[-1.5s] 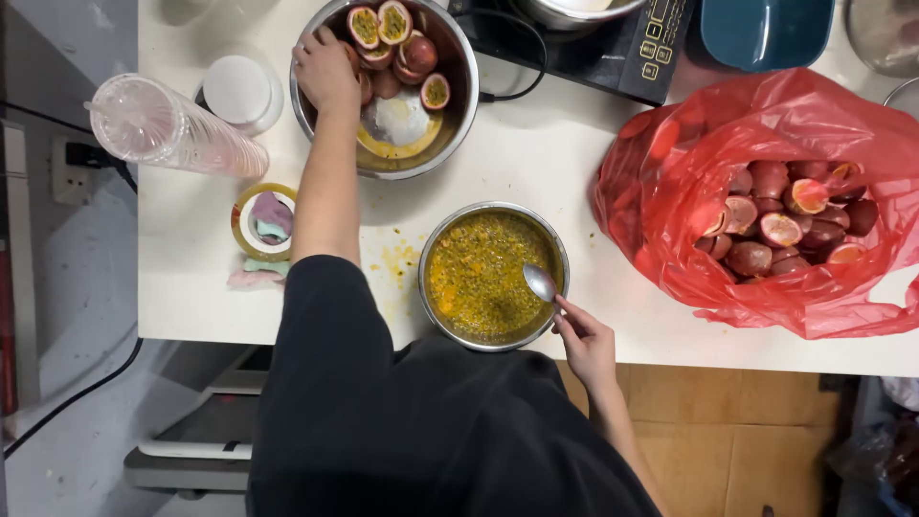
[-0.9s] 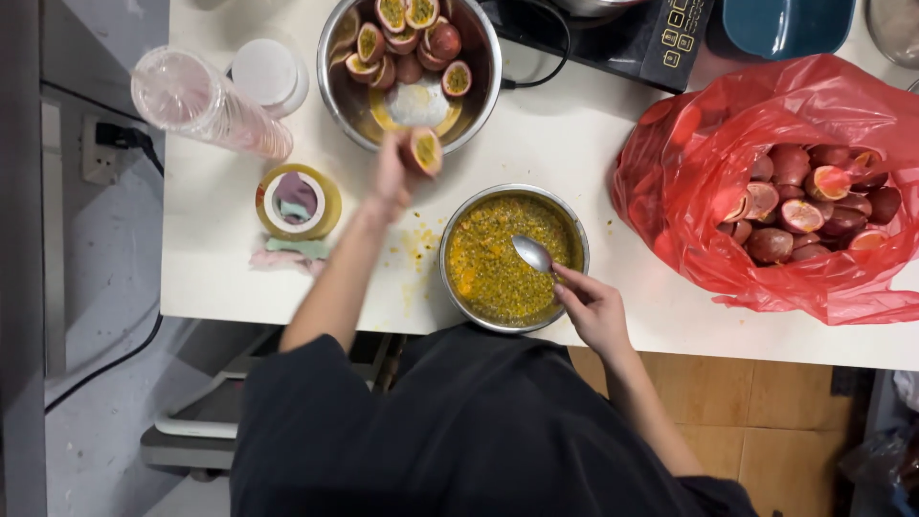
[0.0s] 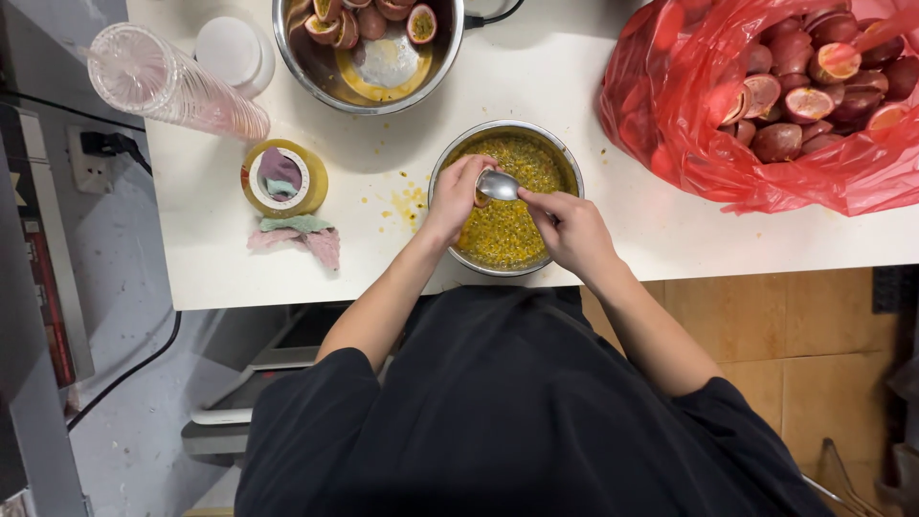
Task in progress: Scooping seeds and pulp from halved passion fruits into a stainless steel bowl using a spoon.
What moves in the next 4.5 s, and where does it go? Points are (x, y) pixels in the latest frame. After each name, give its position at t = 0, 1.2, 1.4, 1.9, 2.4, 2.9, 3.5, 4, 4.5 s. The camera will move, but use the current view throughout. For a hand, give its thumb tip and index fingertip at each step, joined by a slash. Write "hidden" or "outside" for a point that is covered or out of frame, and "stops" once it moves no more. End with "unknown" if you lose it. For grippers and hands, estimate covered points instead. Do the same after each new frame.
metal spoon: (503, 187) (506, 202) (498, 205) (492, 211) (497, 208) (496, 212) (475, 216) (468, 214) (467, 216)
passion fruit half: (481, 187) (487, 194) (482, 194) (475, 199) (482, 189) (471, 192) (445, 202) (450, 196) (427, 199)
left hand: (479, 158)/(497, 164) (494, 177)/(504, 183) (487, 171)/(498, 184) (469, 162)/(485, 181) (485, 165)/(494, 177) (469, 173)/(481, 178) (438, 178)/(453, 182) (451, 178)/(464, 185) (431, 183)/(436, 181)
right hand: (532, 209)/(519, 191) (526, 222)/(519, 206) (519, 222)/(509, 211) (520, 236)/(506, 222) (514, 227)/(500, 220) (522, 234)/(512, 219) (503, 238)/(487, 223) (494, 234)/(481, 224) (492, 236)/(482, 221)

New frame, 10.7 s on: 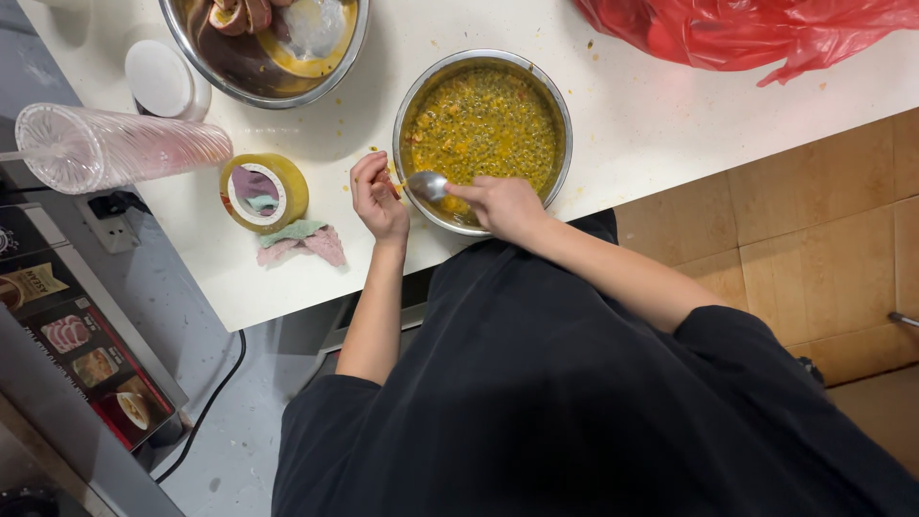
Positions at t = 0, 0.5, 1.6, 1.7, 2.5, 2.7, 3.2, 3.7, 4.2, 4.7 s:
metal spoon: (432, 185) (446, 174) (470, 193) (477, 186) (453, 191) (448, 190) (429, 190) (439, 191) (460, 167) (447, 158)
passion fruit half: (388, 184) (386, 174) (432, 165) (432, 164) (421, 174) (411, 170) (407, 180) (412, 177) (427, 158) (422, 145)
left hand: (378, 183)/(385, 160) (352, 171)/(380, 152) (426, 150)/(449, 151) (420, 146)/(447, 148) (403, 147)/(431, 153) (390, 144)/(418, 146) (390, 162)/(412, 164) (398, 156)/(419, 158) (415, 137)/(436, 141) (391, 125)/(423, 126)
right hand: (472, 204)/(447, 190) (478, 188)/(460, 174) (506, 208)/(492, 202) (514, 208)/(500, 198) (493, 203)/(470, 189) (485, 203)/(465, 187) (470, 207)/(444, 191) (474, 201)/(457, 189) (495, 184)/(479, 174) (488, 179)/(469, 160)

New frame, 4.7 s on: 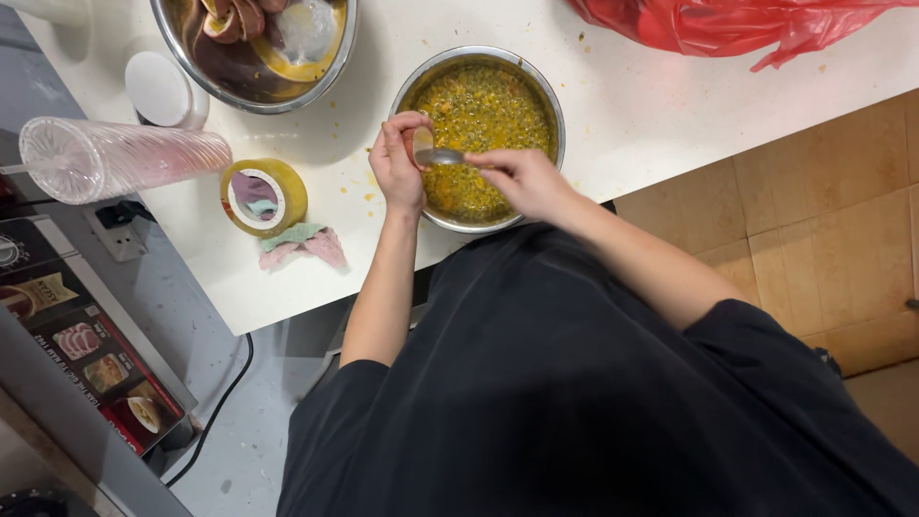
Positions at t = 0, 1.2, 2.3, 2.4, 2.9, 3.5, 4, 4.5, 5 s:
metal spoon: (445, 157) (450, 166) (429, 191) (437, 184) (543, 107) outside outside (581, 12) (466, 101)
passion fruit half: (419, 145) (407, 173) (387, 180) (386, 182) (556, 150) hidden hidden hidden hidden
passion fruit half: hidden hidden hidden hidden outside outside outside outside (360, 133)
left hand: (388, 126)/(420, 126) (399, 172)/(408, 152) (367, 171)/(386, 160) (352, 176)/(383, 159) (501, 112)/(537, 93) (330, 31)/(303, 31) outside outside (446, 143)/(415, 107)
right hand: (487, 175)/(468, 158) (488, 187)/(467, 169) (468, 206)/(445, 194) (471, 197)/(451, 181) (554, 171)/(584, 68) outside (655, 66)/(696, 21) (557, 84)/(585, 29) (514, 126)/(494, 94)

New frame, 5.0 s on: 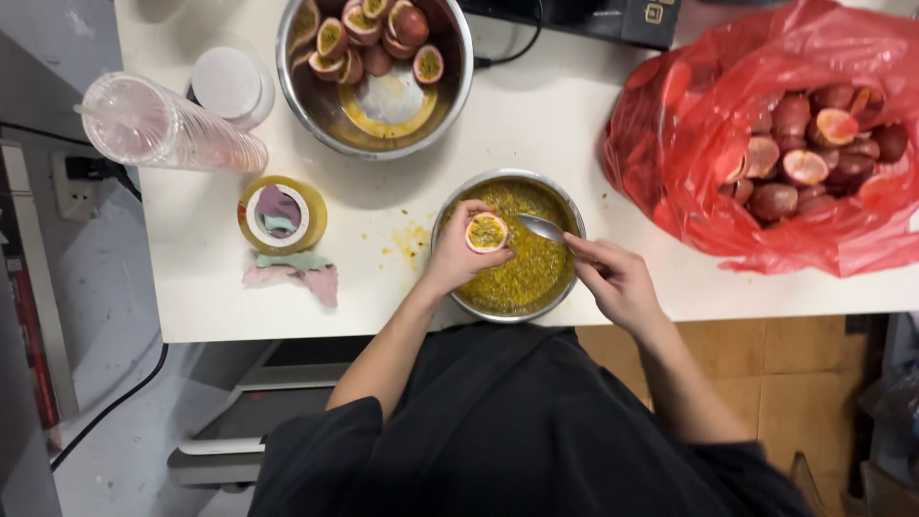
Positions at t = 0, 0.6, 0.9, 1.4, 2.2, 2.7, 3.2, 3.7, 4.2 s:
metal spoon: (546, 230) (537, 271) (531, 273) (546, 271) (540, 278) (539, 276) (539, 279) (524, 276) (530, 273)
passion fruit half: (485, 233) (526, 294) (528, 295) (534, 294) (537, 287) (545, 280) stops
left hand: (510, 251)/(489, 210) (539, 301)/(535, 245) (527, 286)/(522, 258) (523, 288)/(526, 254) (509, 277)/(526, 257) (523, 267)/(535, 251) (504, 267)/(525, 251) (502, 262)/(519, 246) (507, 255)/(521, 240)
right hand: (578, 265)/(572, 235) (573, 293)/(557, 275) (564, 290)/(549, 275) (579, 288)/(564, 273) (565, 295)/(553, 281) (562, 292)/(551, 278) (571, 306)/(548, 287) (547, 296)/(535, 282) (552, 295)/(541, 279)

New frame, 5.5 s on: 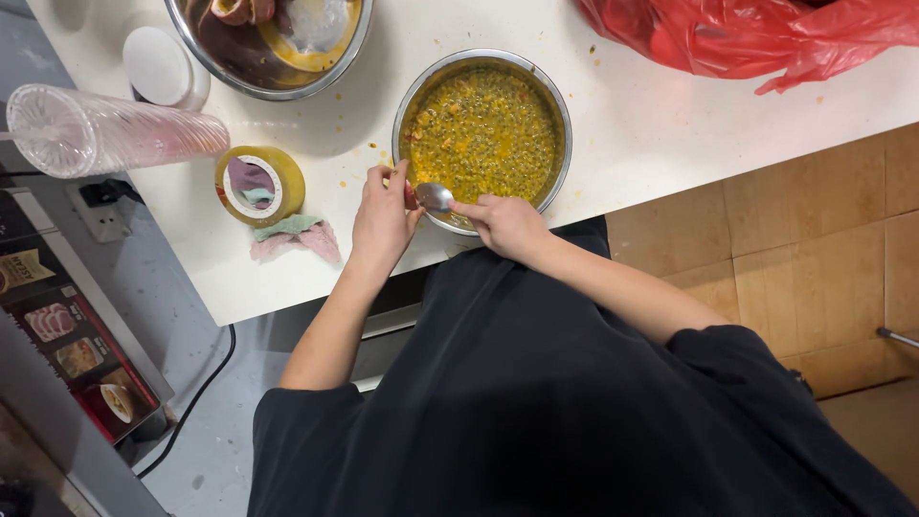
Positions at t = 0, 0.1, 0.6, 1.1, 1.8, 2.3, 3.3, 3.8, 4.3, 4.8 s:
metal spoon: (438, 198) (442, 197) (429, 195) (439, 190) (466, 166) (428, 196) (436, 188) (435, 190) (451, 181) (468, 184)
passion fruit half: (408, 194) (407, 194) (400, 195) (398, 191) (409, 189) (396, 193) (394, 193) (393, 192) (395, 180) (415, 144)
left hand: (420, 215)/(406, 162) (420, 213)/(404, 162) (416, 217)/(396, 163) (415, 216)/(394, 162) (427, 217)/(419, 164) (412, 214)/(402, 166) (416, 213)/(387, 180) (415, 213)/(387, 177) (416, 207)/(386, 166) (441, 152)/(408, 133)
right hand: (473, 221)/(450, 205) (474, 219)/(449, 203) (463, 218)/(440, 201) (471, 215)/(450, 199) (496, 193)/(481, 176) (463, 218)/(441, 204) (469, 209)/(451, 195) (474, 215)/(447, 199) (482, 202)/(465, 186) (504, 208)/(486, 191)

